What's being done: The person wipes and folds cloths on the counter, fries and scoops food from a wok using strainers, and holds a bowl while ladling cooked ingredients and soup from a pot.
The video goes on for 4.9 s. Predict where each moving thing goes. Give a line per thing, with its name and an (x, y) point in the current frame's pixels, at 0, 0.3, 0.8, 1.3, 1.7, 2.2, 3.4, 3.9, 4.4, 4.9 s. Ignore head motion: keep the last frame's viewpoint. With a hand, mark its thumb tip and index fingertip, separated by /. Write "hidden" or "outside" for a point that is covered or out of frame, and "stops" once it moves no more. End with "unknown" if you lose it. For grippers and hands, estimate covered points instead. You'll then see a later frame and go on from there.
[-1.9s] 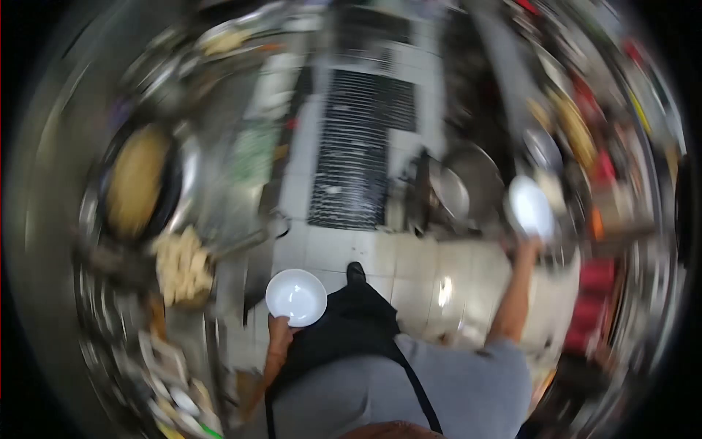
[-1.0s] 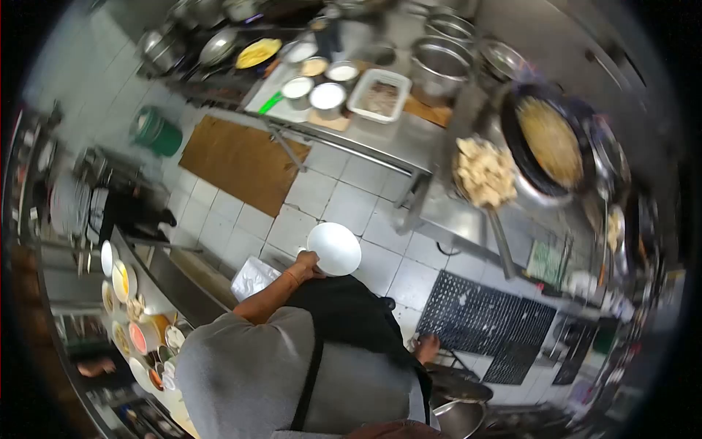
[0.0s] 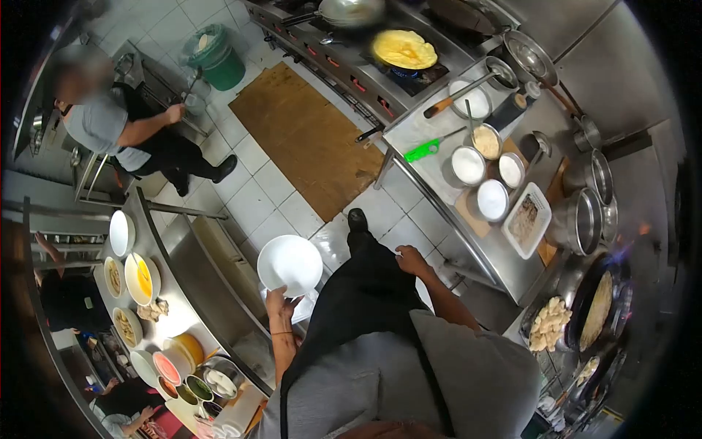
white ceramic bowl: (290, 266) (264, 264) (253, 213) (212, 137) (212, 109) (237, 104) (255, 171) (265, 155) (305, 83) (261, 64)
long steel ladle with wooden grip: (530, 167) (530, 167) hidden hidden hidden hidden (542, 159) (562, 161) (392, 43) (247, 26)
left hand: (286, 289)/(282, 280) (262, 285)/(260, 280) (251, 231)/(253, 234) (361, 58)/(361, 59) (375, 59)/(374, 61) (352, 37)/(356, 35) (245, 196)/(241, 196) (250, 167)/(252, 170) (290, 73)/(301, 90) (246, 55)/(257, 64)
right hand: (396, 257)/(397, 251) (369, 206)/(369, 202) (324, 158)/(328, 151) (319, 70)/(326, 65) (322, 67)/(329, 65) (320, 100)/(317, 95) (530, 176)/(534, 179) (553, 174)/(551, 174) (380, 67)/(379, 69) (259, 38)/(248, 41)

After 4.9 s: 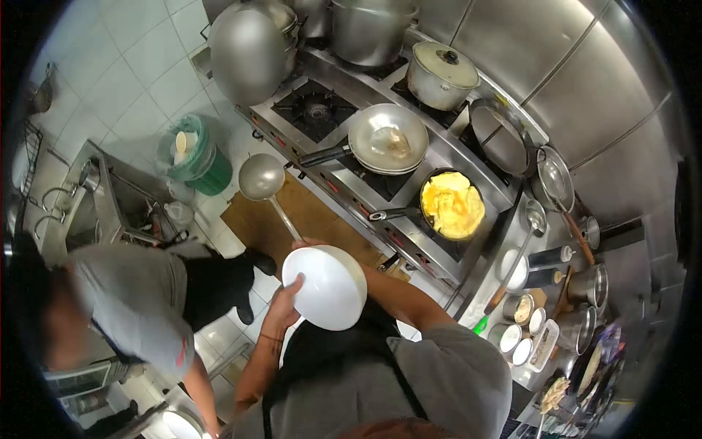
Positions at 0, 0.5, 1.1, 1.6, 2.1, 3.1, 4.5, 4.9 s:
white ceramic bowl: (325, 286) (269, 227) (221, 191) (218, 181) (210, 196) (167, 239) (159, 238) (171, 211)
long steel ladle with wooden grip: (284, 217) (228, 177) (207, 185) (195, 190) (188, 216) (156, 264) (157, 262) (148, 203)
pot lid with black knob: (445, 65) (445, 65) (445, 66) (466, 70) (382, 4) (25, 163) hidden hidden
left hand: (301, 276)/(311, 275) (248, 215)/(253, 218) (213, 199)/(222, 207) (210, 193)/(218, 200) (202, 211)/(212, 219) (165, 252)/(176, 257) (164, 250)/(173, 251) (174, 220)/(181, 223)
right hand: (311, 245)/(295, 250) (284, 153)/(284, 153) (452, 60)/(460, 65) (475, 50)/(483, 57) outside unknown

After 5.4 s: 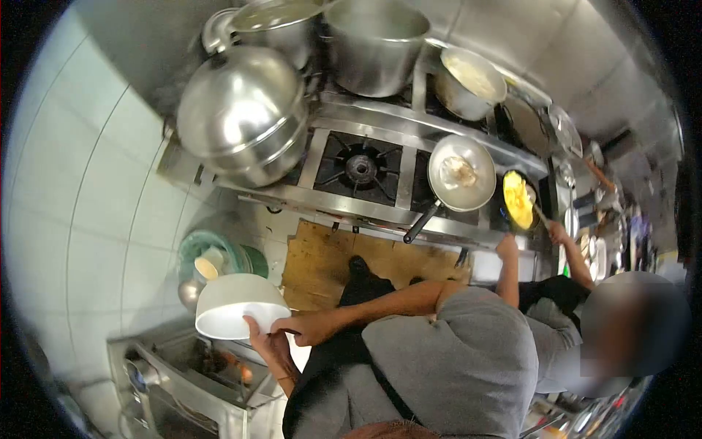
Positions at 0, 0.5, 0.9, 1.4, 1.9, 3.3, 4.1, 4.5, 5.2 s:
white ceramic bowl: (242, 307) (266, 239) (304, 181) (356, 177) (384, 151) (394, 119) (395, 119) (385, 114) (398, 111)
long steel ladle with wooden grip: (197, 296) (303, 176) (436, 83) (508, 86) (496, 87) (505, 72) (486, 75) (485, 81) (489, 74)
left hand: (244, 317)/(259, 306) (252, 229)/(255, 216) (287, 199)/(287, 184) (323, 171)/(334, 175) (361, 143)/(365, 149) (372, 109)/(373, 117) (371, 112)/(376, 118) (361, 110)/(365, 113) (375, 104)/(377, 108)
right hand: (297, 340)/(273, 333) (382, 253)/(379, 252) (440, 197)/(454, 154) (506, 122)/(508, 120) (511, 110)/(511, 104) (527, 106)/(525, 91) (495, 81)/(497, 88) (496, 87)/(488, 88) (497, 87)/(495, 88)

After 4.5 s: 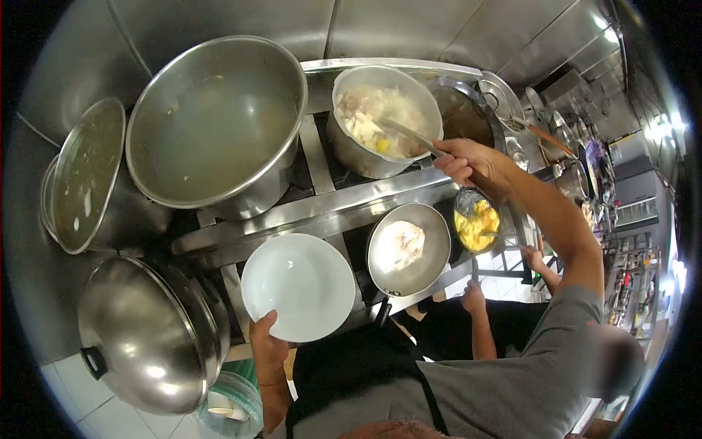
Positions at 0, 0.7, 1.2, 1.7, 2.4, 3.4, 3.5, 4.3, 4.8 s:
white ceramic bowl: (298, 288) (312, 275) (315, 269) (314, 270) (329, 227) (317, 255) (313, 257) (323, 250) (328, 228)
long steel ladle with wooden grip: (417, 137) (425, 135) (427, 135) (427, 134) (436, 135) (414, 140) (416, 138) (415, 131) (429, 130)
left hand: (271, 314)/(274, 294) (283, 302)/(283, 280) (287, 295)/(293, 275) (288, 296)/(290, 276) (305, 255)/(302, 236) (293, 285)/(291, 263) (289, 285)/(287, 263) (299, 277)/(297, 255) (303, 258)/(301, 238)
right hand: (435, 143)/(425, 152) (443, 159)/(439, 158) (453, 141)/(439, 145) (454, 154)/(455, 154) (458, 176)/(454, 169) (440, 160)/(441, 162) (449, 161)/(450, 162) (439, 154)/(431, 149) (458, 161)/(443, 154)

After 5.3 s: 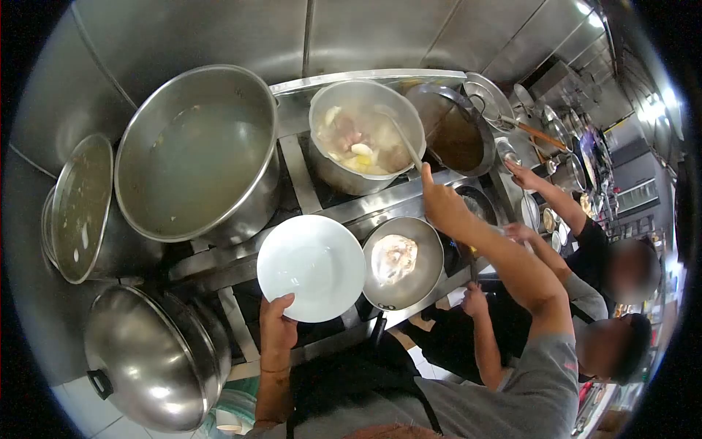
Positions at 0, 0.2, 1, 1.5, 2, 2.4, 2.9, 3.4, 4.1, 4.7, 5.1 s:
white ceramic bowl: (310, 268) (309, 279) (302, 277) (305, 287) (294, 283) (300, 275) (313, 272) (314, 276) (320, 221) (312, 210) (317, 225)
long steel ladle with wooden grip: (410, 148) (407, 155) (431, 128) (425, 167) (412, 166) (433, 166) (443, 163) (439, 171) (438, 177) (397, 251) (395, 253)
portion of boiled meat and potato: hidden hidden hidden hidden hidden hidden hidden (402, 130) (380, 127) (317, 212) (315, 233)
left hand: (288, 298)/(285, 275) (286, 310)/(284, 287) (279, 308)/(281, 285) (281, 317)/(282, 294) (270, 314)/(272, 295) (277, 305)/(280, 285) (292, 301)/(291, 281) (291, 304)/(291, 286) (300, 246)/(297, 231) (269, 219)/(294, 215) (270, 235)/(295, 226)
right hand: (434, 195)/(431, 165) (413, 177)/(412, 171) (454, 179)/(457, 164) (443, 219)/(443, 199) (421, 193)/(426, 192) (461, 193)/(461, 188) (461, 212)/(453, 187) (469, 206)/(465, 200) (486, 223)/(468, 208) (474, 337)/(458, 297) (460, 338)/(449, 301)

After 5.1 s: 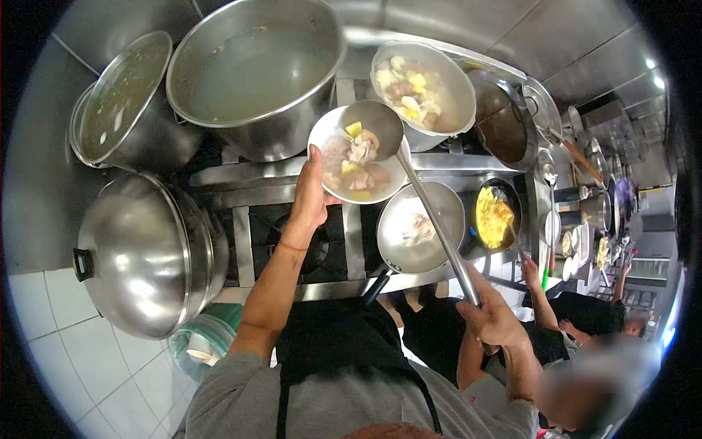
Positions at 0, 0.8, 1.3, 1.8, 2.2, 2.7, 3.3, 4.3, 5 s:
white ceramic bowl: (358, 154) (358, 162) (343, 168) (346, 163) (346, 164) (350, 159) (347, 145) (350, 160) (359, 164)
long steel ladle with wooden grip: (426, 202) (461, 176) (498, 142) (478, 143) (478, 139) (456, 142) (458, 148) (480, 136) (474, 142)
portion of boiled meat and potato: (354, 160) (357, 171) (343, 177) (345, 173) (346, 173) (349, 167) (345, 156) (349, 169) (360, 170)
left hand: (311, 147)/(335, 151) (312, 156)/(334, 156) (298, 165)/(315, 158) (302, 158)/(319, 153) (303, 159)/(321, 154) (306, 155)/(324, 151) (308, 143)/(325, 144) (308, 157)/(325, 152) (318, 159)/(334, 155)
right hand: (464, 309)/(464, 267) (507, 291)/(497, 252) (512, 213)/(508, 182) (490, 207)/(494, 179) (491, 209)/(498, 172) (477, 218)/(478, 183) (499, 258)/(492, 221) (493, 197)/(493, 172) (479, 192)/(479, 167)

